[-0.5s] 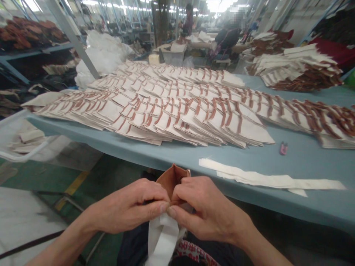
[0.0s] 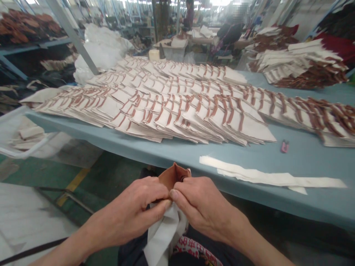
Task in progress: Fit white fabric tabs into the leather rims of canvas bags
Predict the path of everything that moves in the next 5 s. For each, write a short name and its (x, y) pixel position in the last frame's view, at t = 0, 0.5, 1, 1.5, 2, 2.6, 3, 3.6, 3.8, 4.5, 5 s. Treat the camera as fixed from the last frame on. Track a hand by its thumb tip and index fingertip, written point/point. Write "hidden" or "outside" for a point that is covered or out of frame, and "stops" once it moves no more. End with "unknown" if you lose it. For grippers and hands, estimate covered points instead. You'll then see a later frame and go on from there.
cream canvas bag with brown leather rim: (166, 222) (167, 226) (168, 226) (165, 222) (142, 203) (142, 203) (187, 210) (191, 214) (192, 215) (187, 214) (186, 212)
left hand: (168, 199)/(156, 213) (171, 210)/(157, 214) (176, 212)/(157, 214) (174, 199)/(152, 207) (131, 150)/(124, 166) (128, 148)/(128, 173) (167, 181)/(168, 179) (184, 185)/(183, 188) (184, 185)/(183, 188) (175, 183)/(179, 187) (178, 184)/(184, 188)
right hand: (172, 193)/(183, 211) (175, 199)/(184, 214) (169, 193)/(185, 199) (169, 179)/(179, 188) (180, 163)/(179, 172) (174, 178)/(182, 185) (185, 180)/(196, 189) (184, 184)/(197, 192) (186, 188)/(197, 192) (185, 183)/(190, 191) (189, 183)/(193, 191)

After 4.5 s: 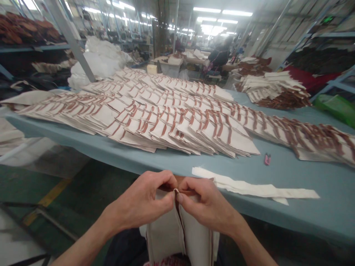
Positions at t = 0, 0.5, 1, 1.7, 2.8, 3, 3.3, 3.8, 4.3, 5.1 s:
cream canvas bag with brown leather rim: (180, 228) (179, 226) (186, 220) (190, 236) (181, 226) (179, 210) (179, 228) (179, 226) (178, 215) (175, 202)
left hand: (169, 195)/(173, 199) (172, 196)/(177, 200) (177, 195)/(176, 208) (174, 205)/(187, 212) (179, 185)/(177, 195) (179, 178)/(175, 186) (178, 191)/(176, 200) (173, 197)/(173, 206) (176, 180)/(175, 187) (176, 184)/(174, 192)
right hand: (178, 195)/(184, 204) (183, 195)/(186, 203) (183, 199)/(187, 203) (185, 210)/(191, 208) (188, 188)/(186, 197) (189, 181)/(186, 189) (187, 193)/(185, 200) (187, 200)/(188, 209) (186, 179)/(185, 187) (183, 182)/(182, 192)

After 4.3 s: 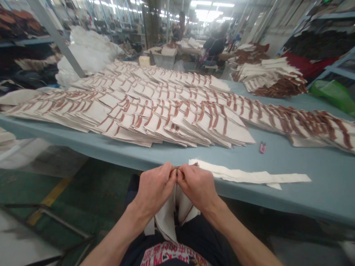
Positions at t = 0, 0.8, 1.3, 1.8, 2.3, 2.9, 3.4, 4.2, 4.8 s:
cream canvas bag with brown leather rim: (174, 205) (169, 194) (170, 222) (168, 217) (168, 214) (175, 215) (171, 212) (186, 211) (184, 214)
left hand: (171, 173)/(170, 180) (170, 176)/(169, 184) (179, 189)/(162, 191) (176, 180)/(161, 182) (169, 177)/(162, 189) (169, 180)/(158, 197) (149, 175)/(156, 179) (176, 179)/(181, 185) (171, 178)/(175, 187)
right hand: (181, 171)/(180, 179) (177, 174)/(177, 184) (177, 183)/(187, 201) (172, 174)/(183, 189) (178, 182)/(191, 191) (184, 178)/(192, 188) (177, 194)/(189, 199) (187, 174)/(193, 182) (181, 175)/(188, 182)

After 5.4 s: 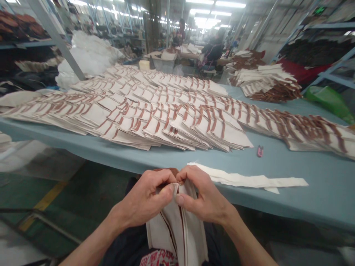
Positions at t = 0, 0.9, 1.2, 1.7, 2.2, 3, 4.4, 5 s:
cream canvas bag with brown leather rim: (177, 223) (175, 226) (177, 228) (173, 226) (171, 227) (170, 225) (180, 227) (181, 226)
left hand: (172, 187)/(169, 199) (174, 190)/(172, 202) (179, 194)/(170, 206) (176, 192)/(166, 202) (169, 194)/(168, 204) (166, 190)/(164, 195) (165, 191)/(169, 200) (168, 194)/(173, 200)
right hand: (176, 192)/(180, 188) (176, 188)/(183, 195) (176, 191)/(186, 196) (175, 182)/(187, 195) (174, 195)/(179, 199) (178, 184)/(176, 191) (174, 193)/(178, 197) (174, 193)/(180, 195)

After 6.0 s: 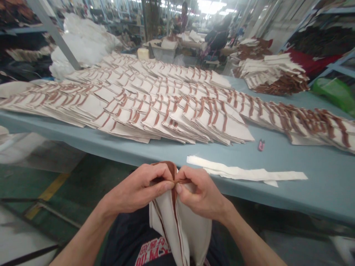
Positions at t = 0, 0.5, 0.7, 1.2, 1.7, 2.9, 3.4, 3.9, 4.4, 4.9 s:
cream canvas bag with brown leather rim: (180, 218) (181, 218) (180, 217) (178, 214) (180, 211) (188, 215) (172, 207) (188, 207) (180, 211) (174, 215)
left hand: (177, 184)/(166, 193) (175, 186)/(169, 190) (179, 182)/(166, 191) (180, 182)/(161, 190) (181, 185)/(160, 197) (181, 183)/(163, 194) (148, 171)/(145, 186) (175, 174)/(173, 181) (174, 182)/(167, 190) (176, 190)/(171, 200)
right hand: (179, 188)/(183, 192) (176, 186)/(183, 189) (175, 186)/(182, 190) (177, 185)/(180, 192) (178, 188)/(186, 195) (189, 170)/(194, 181) (192, 173)/(195, 182) (175, 170)/(189, 176) (176, 177)/(183, 183) (169, 204)/(186, 194)

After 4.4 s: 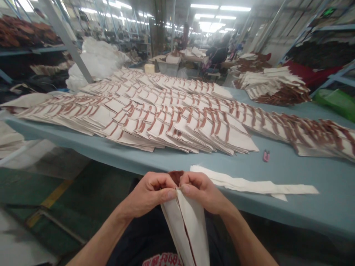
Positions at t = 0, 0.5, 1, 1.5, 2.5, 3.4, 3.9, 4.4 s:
cream canvas bag with brown leather rim: (186, 222) (180, 225) (179, 226) (180, 226) (181, 231) (184, 237) (181, 234) (183, 231)
left hand: (180, 192)/(172, 200) (182, 200)/(176, 211) (181, 204)/(177, 211) (181, 203)/(177, 210) (181, 203)/(175, 210) (167, 207)/(168, 209) (177, 201)/(166, 214) (176, 204)/(168, 213)
right hand: (182, 187)/(188, 193) (175, 214)/(190, 205) (176, 208)/(188, 207) (176, 205)/(188, 206) (180, 201)/(190, 205) (181, 201)/(184, 205) (178, 202)/(181, 205) (177, 200)/(183, 204)

